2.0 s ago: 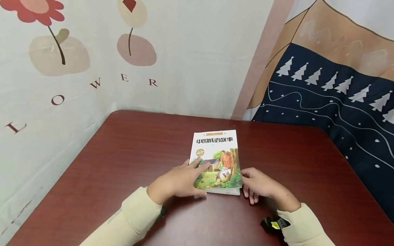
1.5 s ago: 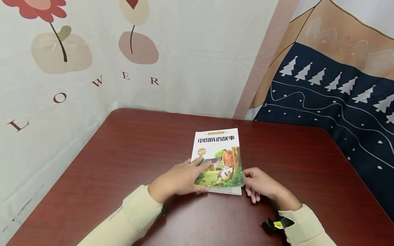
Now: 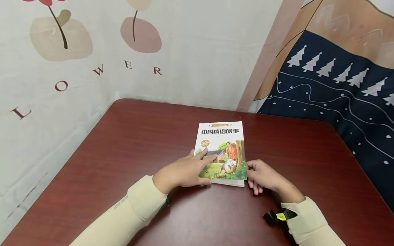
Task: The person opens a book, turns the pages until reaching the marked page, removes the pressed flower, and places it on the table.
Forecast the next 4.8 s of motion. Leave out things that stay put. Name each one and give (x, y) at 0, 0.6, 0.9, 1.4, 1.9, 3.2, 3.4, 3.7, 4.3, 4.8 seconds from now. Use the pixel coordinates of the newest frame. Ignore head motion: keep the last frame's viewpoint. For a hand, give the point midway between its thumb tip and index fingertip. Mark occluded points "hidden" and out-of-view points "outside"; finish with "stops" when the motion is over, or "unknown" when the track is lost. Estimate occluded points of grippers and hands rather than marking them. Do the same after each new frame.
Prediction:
Chinese illustrated storybook: (220, 152) (220, 151) (220, 151) (219, 150) (219, 150) (219, 150) (219, 150) (218, 150) (213, 147) (208, 146)
left hand: (210, 169) (213, 167) (215, 167) (218, 164) (218, 159) (217, 152) (210, 150) (199, 148) (177, 145) (164, 145)

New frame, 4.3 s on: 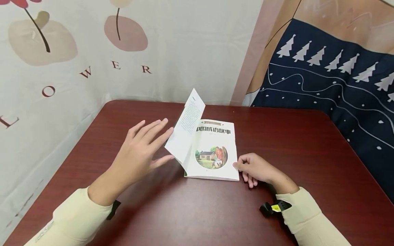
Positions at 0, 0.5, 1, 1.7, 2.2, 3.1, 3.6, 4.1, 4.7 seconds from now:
Chinese illustrated storybook: (204, 143) (199, 143) (194, 144) (193, 146) (191, 147) stops
left hand: (167, 144) (152, 145) (146, 148) (183, 154) (203, 161) (202, 170) stops

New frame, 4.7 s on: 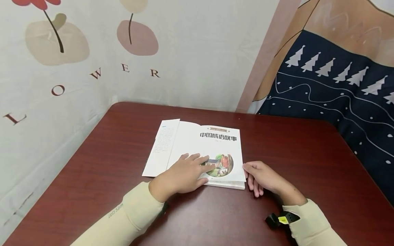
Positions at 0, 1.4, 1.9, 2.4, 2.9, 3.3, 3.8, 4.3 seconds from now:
left hand: (207, 174) (209, 160) (204, 164) stops

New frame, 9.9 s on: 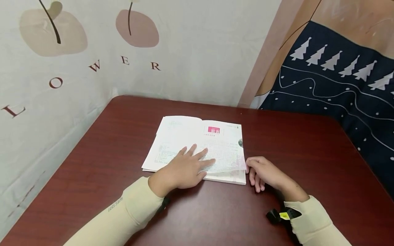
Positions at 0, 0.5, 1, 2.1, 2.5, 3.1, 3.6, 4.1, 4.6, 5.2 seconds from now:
left hand: (205, 167) (206, 169) (207, 168) (208, 160) (204, 166) (204, 164) (203, 161) (202, 162) (201, 160) (199, 159)

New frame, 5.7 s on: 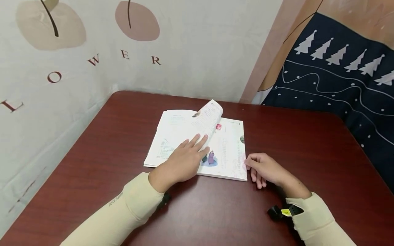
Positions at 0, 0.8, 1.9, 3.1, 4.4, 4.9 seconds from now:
left hand: (198, 155) (196, 152) (207, 164) (207, 165) (206, 162) (207, 161)

